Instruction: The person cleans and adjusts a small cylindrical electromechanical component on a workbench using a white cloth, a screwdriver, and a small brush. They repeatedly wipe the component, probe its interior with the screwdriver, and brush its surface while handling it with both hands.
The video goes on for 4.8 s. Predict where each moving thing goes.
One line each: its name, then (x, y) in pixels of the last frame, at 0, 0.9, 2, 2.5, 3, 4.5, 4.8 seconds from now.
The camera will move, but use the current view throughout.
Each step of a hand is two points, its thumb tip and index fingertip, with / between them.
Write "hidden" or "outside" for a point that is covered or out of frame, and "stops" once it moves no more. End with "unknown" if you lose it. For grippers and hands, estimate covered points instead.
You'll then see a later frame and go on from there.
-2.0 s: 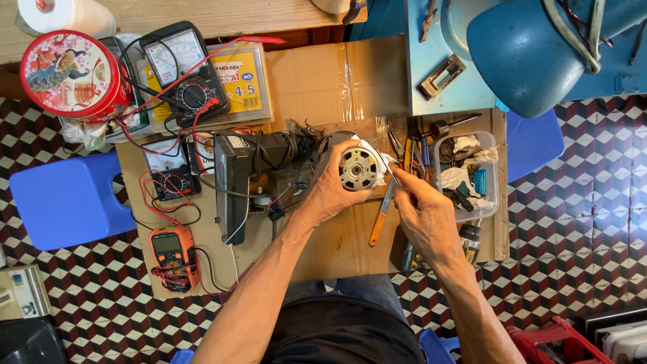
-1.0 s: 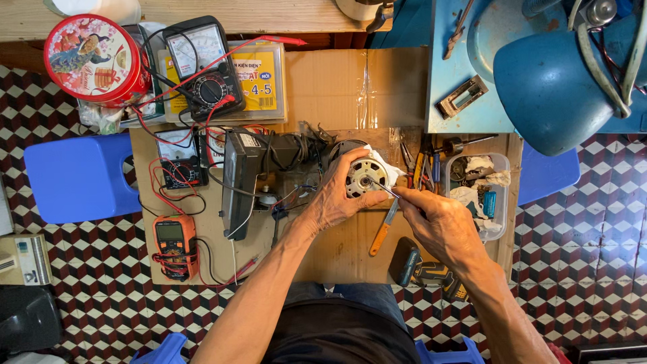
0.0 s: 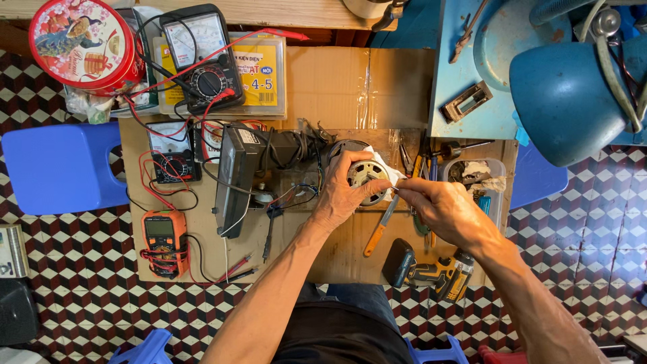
white cloth: (390, 172) (391, 172) (382, 163) (373, 154) (374, 154) stops
left hand: (389, 186)/(370, 157) (391, 189)/(373, 157) (385, 177)/(366, 150) stops
right hand: (404, 195)/(397, 190) (401, 199)/(399, 187) (391, 184)/(386, 160) (388, 183)/(387, 159) (387, 188)/(388, 164) stops

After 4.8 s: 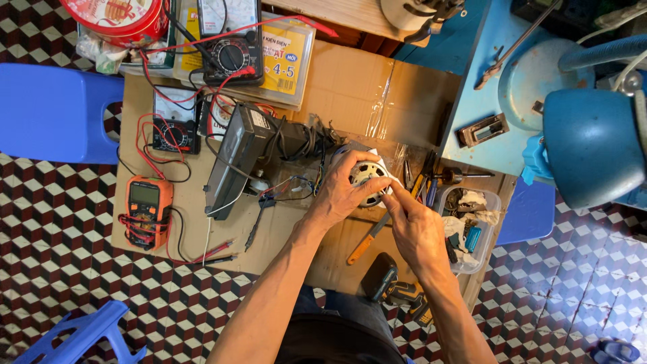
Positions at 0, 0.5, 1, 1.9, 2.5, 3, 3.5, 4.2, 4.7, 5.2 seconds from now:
white cloth: (384, 167) (394, 177) (395, 180) (390, 177) (389, 175) (392, 178) (393, 180) (386, 177) (390, 179) (392, 181)
thin screwdriver: (389, 196) (393, 200) (393, 202) (387, 200) (398, 188) (400, 232) (396, 202) (381, 198) (387, 200) (387, 205)
left hand: (386, 184)/(375, 162) (387, 184)/(376, 162) (390, 187)/(378, 162) (387, 185)/(373, 164) (383, 199)/(373, 151) (370, 206)/(377, 146) (373, 207)/(376, 149) (366, 208)/(367, 148) (374, 204)/(367, 146) (380, 203)/(370, 154)
right hand: (386, 199)/(392, 182) (399, 208)/(397, 202) (395, 207)/(392, 212) (389, 207)/(394, 209) (398, 196)/(391, 205) (404, 249)/(395, 241) (403, 211)/(399, 221) (393, 205)/(388, 201) (397, 208)/(390, 197) (398, 212)/(391, 204)

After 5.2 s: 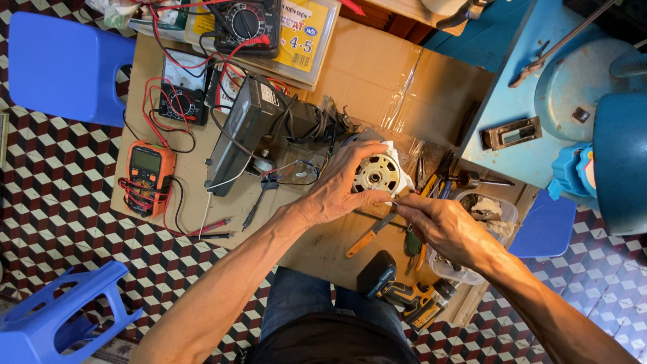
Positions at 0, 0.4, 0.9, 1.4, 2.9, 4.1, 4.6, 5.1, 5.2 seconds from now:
white cloth: (402, 178) (402, 179) (403, 180) (396, 177) (367, 140) (390, 200) (382, 209) (369, 214) (367, 214)
thin screwdriver: (394, 202) (395, 199) (394, 198) (422, 215) (395, 189) (378, 121) (371, 141) (379, 144) (384, 145)
left hand: (386, 199)/(383, 146) (387, 203)/(381, 148) (387, 204)/(382, 150) (353, 146)/(353, 121) (372, 149)/(359, 133) (340, 205)/(340, 189) (342, 185)/(332, 176) (347, 184)/(334, 169) (350, 181)/(339, 164)
right hand: (404, 211)/(398, 202) (410, 217)/(407, 210) (411, 214)/(402, 198) (417, 224)/(408, 225) (402, 159)/(389, 192) (376, 132)/(382, 132) (381, 145)/(381, 174) (382, 147)/(376, 170) (389, 150)/(379, 173)

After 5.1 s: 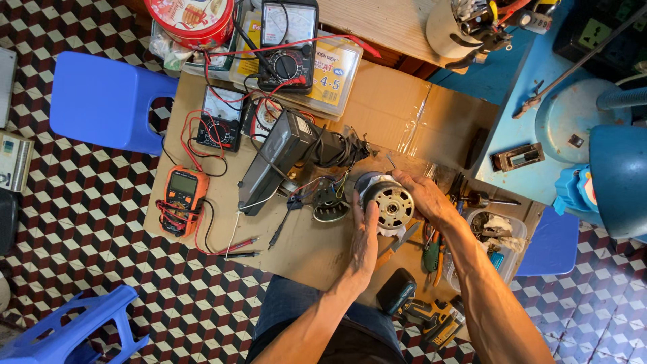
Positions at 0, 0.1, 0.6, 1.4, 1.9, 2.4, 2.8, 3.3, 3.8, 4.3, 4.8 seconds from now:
round metal motor with perforated end cap: (388, 205) (390, 204) (398, 208) (394, 199) (402, 200) (402, 200) (402, 200) (400, 191) (383, 189) (380, 199) (386, 201)
white cloth: (390, 231) (389, 231) (380, 217) (366, 194) (366, 194) (366, 194) (366, 194) (399, 170) (391, 168) (390, 172) (397, 177)
thin screwdriver: (394, 167) (399, 168) (379, 243) (378, 238) (418, 321) (387, 333) (409, 312) (436, 213) (428, 168) (417, 175) (436, 191)
small cylindrical metal motor with wires: (330, 205) (330, 205) (349, 178) (355, 171) (356, 173) (356, 163) stops
left hand: (370, 203)/(354, 190) (373, 200)/(358, 186) (403, 192)/(391, 172) (339, 173)/(338, 166) (362, 166)/(362, 171) (364, 151)/(359, 160) (346, 166)/(342, 164) (427, 214)/(394, 164) (398, 217)/(372, 159) (392, 222)/(361, 176) (410, 226)/(379, 174)
right hand: (399, 170)/(392, 191) (404, 173)/(395, 194) (420, 209)/(400, 208) (420, 210)/(395, 214) (444, 296)/(437, 287) (409, 312)/(401, 302) (420, 308)/(405, 297) (446, 233)/(439, 217) (421, 177)/(415, 175) (408, 180)/(409, 189) (436, 205)/(426, 200)

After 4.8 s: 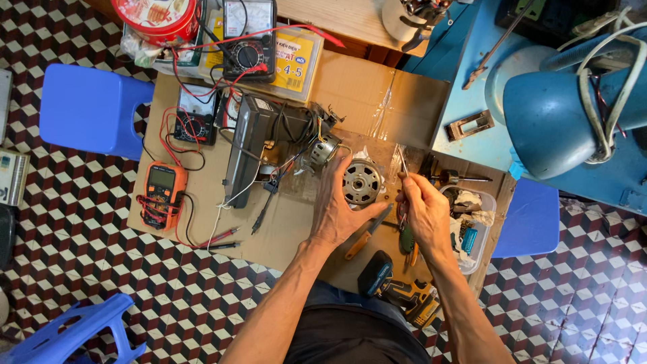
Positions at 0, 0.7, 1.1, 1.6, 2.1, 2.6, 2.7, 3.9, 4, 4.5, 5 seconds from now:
thin screwdriver: (404, 170) (385, 185) (384, 185) (387, 185) (379, 190) (382, 191) (384, 190) (390, 200) (432, 221) (376, 221) (376, 219)
orange-handled flat blade: (367, 234) (367, 234) (367, 234) (367, 234) (367, 234) (367, 234) (367, 234) (367, 234) (367, 234) (367, 234) (402, 211)
left hand: (380, 204)/(346, 155) (382, 183)/(363, 157) (383, 184)/(368, 161) (385, 186)/(366, 160) (378, 184)/(364, 162) (384, 191)/(364, 161) (385, 190)/(365, 161) (384, 186)/(364, 163) (382, 189)/(364, 164) (377, 192)/(351, 152) (377, 195)/(361, 158)
right hand: (404, 182)/(396, 179) (398, 200)/(389, 185) (402, 201)/(392, 185) (405, 197)/(394, 183) (392, 212)/(382, 192) (400, 212)/(387, 194) (405, 211)/(392, 193) (410, 223)/(406, 204) (436, 236)/(437, 220) (372, 226)/(390, 227) (404, 212)/(395, 220)

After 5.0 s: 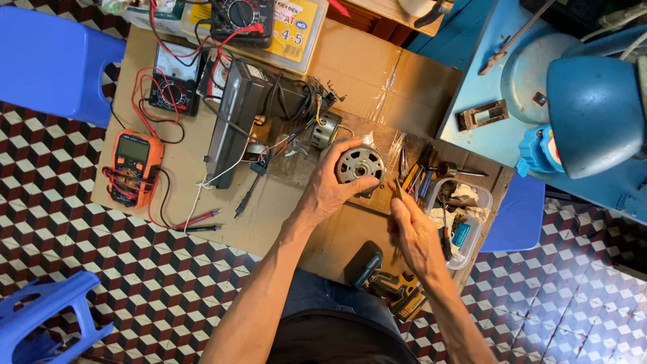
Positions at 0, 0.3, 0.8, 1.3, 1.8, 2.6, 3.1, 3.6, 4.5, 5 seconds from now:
orange-handled flat blade: (399, 202) (392, 177) (387, 173) (388, 173) (399, 185) (398, 187) (391, 195) (389, 194) (398, 180) (395, 187)
left hand: (375, 184)/(360, 142) (377, 194)/(364, 141) (389, 178)/(365, 144) (384, 172)/(365, 145) (382, 171)/(366, 146) (382, 173)/(365, 145) (382, 181)/(366, 148) stops
right hand: (400, 203)/(389, 211) (396, 185)/(402, 150) (387, 179)/(383, 149) (385, 181)/(388, 150) (400, 200)/(405, 176) (402, 200)/(409, 188) (393, 211)/(397, 208) (392, 209)/(398, 198) (406, 196)/(408, 180) (395, 201)/(399, 166)

